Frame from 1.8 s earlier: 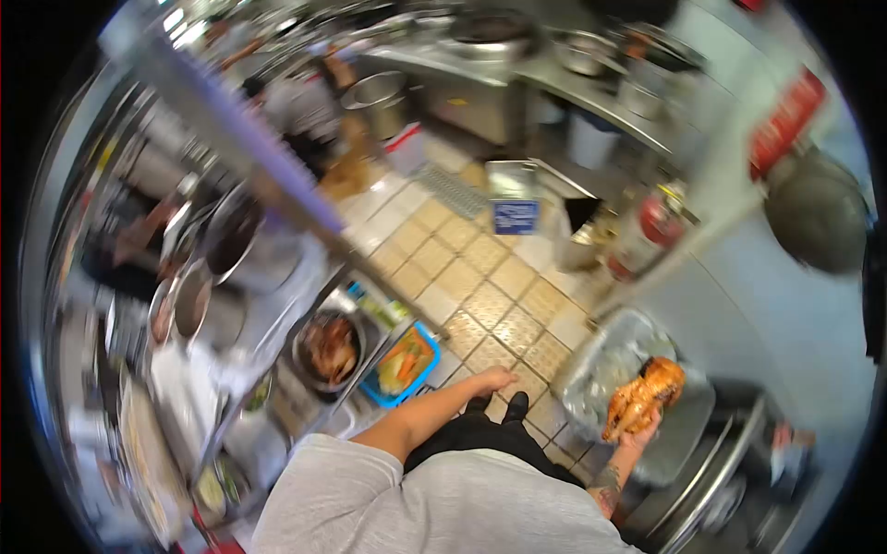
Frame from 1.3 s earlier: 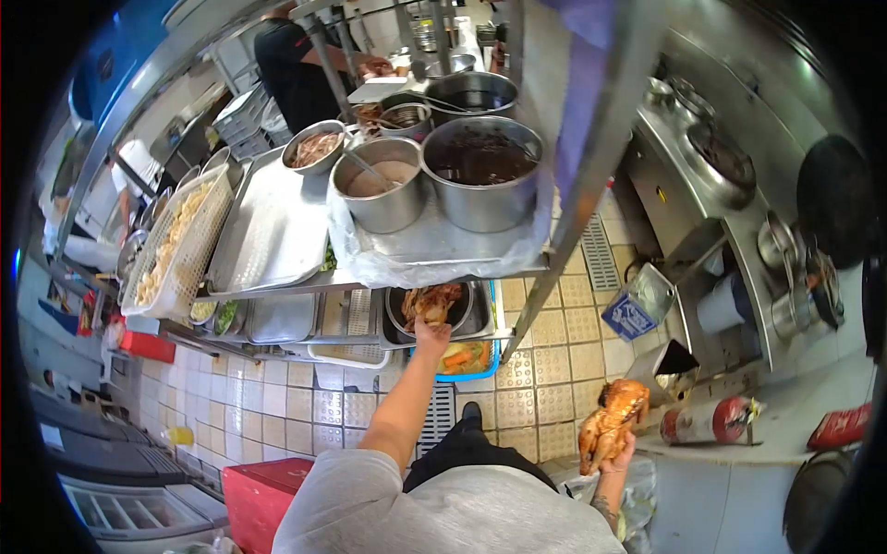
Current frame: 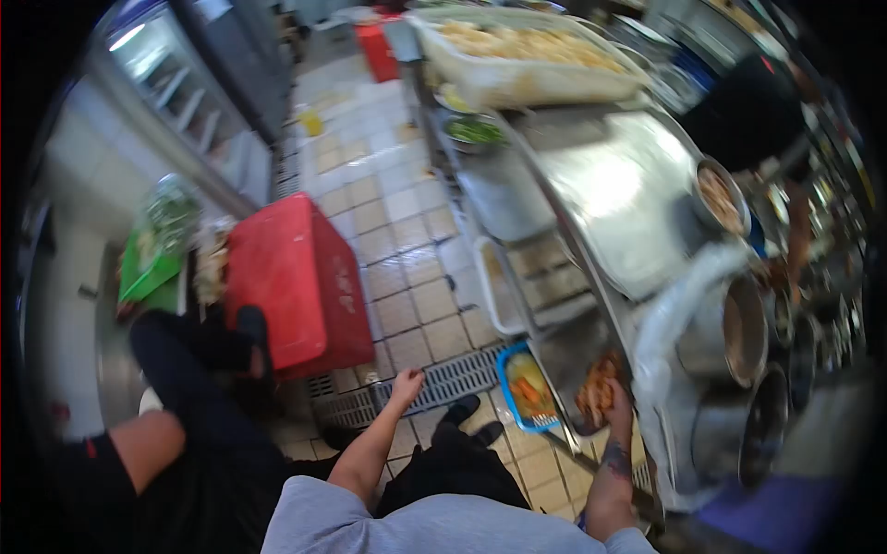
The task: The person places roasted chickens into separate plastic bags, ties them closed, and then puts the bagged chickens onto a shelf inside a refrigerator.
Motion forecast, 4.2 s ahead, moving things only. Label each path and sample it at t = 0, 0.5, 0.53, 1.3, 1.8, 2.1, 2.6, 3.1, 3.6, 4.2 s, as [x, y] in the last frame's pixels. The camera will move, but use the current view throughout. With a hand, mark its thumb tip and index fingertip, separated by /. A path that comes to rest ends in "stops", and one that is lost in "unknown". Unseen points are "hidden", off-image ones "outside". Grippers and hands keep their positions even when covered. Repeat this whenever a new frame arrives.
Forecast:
golden whole roasted chicken: [599, 389] [570, 359] [568, 358] hidden hidden hidden hidden hidden hidden hidden
left hand: [424, 374]/[424, 375] [366, 412]/[367, 415] [363, 405]/[364, 408] [288, 229]/[279, 234] [278, 207]/[278, 214] [276, 104]/[276, 108] [279, 129]/[278, 135] [281, 62]/[280, 66] [294, 62]/[294, 65] [288, 35]/[288, 37]
right hand: [608, 386]/[604, 379] [569, 370]/[588, 354] [570, 367]/[588, 352] [395, 141]/[404, 129] [387, 115]/[399, 112] [381, 110]/[393, 111] [341, 48]/[346, 46] [348, 44]/[355, 42] [365, 17]/[371, 9] [366, 11]/[368, 12]

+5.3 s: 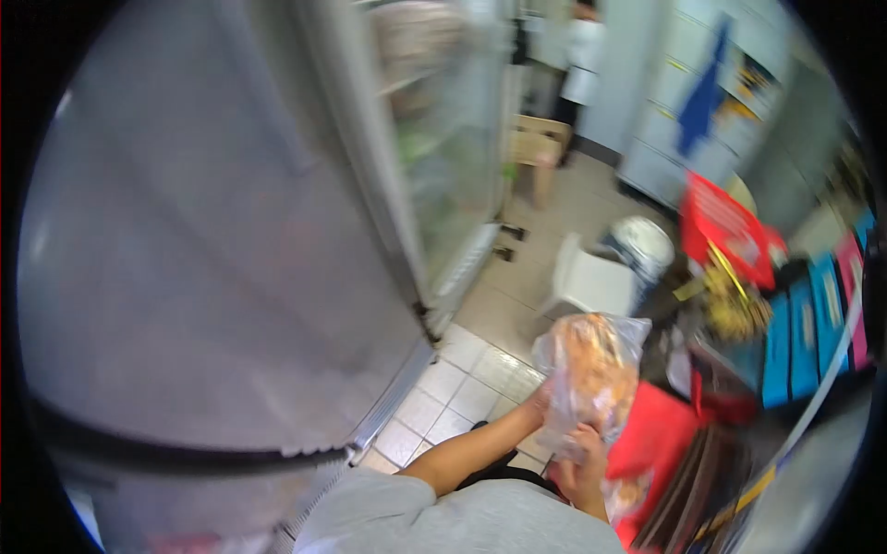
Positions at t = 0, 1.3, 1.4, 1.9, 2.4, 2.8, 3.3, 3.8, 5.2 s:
large roasted chicken in a clear bag: [592, 371] [298, 497] [314, 474] [320, 508] [327, 510] [307, 528] outside [208, 548] [173, 481]
gray refrigerator door: [162, 471] [162, 471] [162, 471] [117, 474] [127, 500] hidden hidden hidden outside
left hand: [566, 367]/[593, 370] [268, 547]/[230, 515] [232, 526]/[205, 500] [188, 491]/[172, 474] [216, 541]/[203, 527] unknown
right hand: [566, 452]/[575, 436] [382, 533]/[339, 508] [373, 540]/[337, 512] [310, 552]/[292, 516] outside/[312, 524] outside/[326, 548] outside outside outside/[334, 549]

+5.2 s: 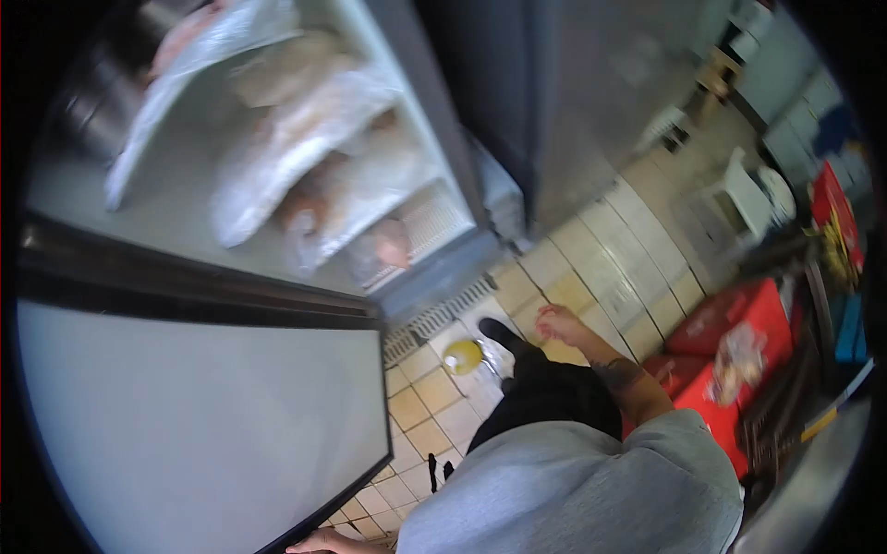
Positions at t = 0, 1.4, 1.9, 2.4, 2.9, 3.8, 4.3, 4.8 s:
small roasted chicken in a clear bag: hidden [770, 358] [732, 317] [457, 329] [348, 248] [312, 212] stops
gray refrigerator door: [215, 422] [301, 390] [184, 403] [184, 403] [184, 403] [184, 403] [315, 361] [335, 375]
left hand: [284, 537]/[277, 524] [515, 353]/[503, 353] [600, 336]/[586, 339] [414, 357]/[444, 340] [328, 268]/[349, 252] [328, 215]/[315, 210] [367, 378]/[355, 360] [449, 439]/[446, 432]
right hand: [535, 322]/[536, 315] [772, 362]/[771, 363] [736, 326]/[732, 321] [465, 392]/[460, 382] [377, 314]/[379, 310] [340, 260]/[327, 237] [569, 321]/[587, 307] [705, 381]/[736, 381]

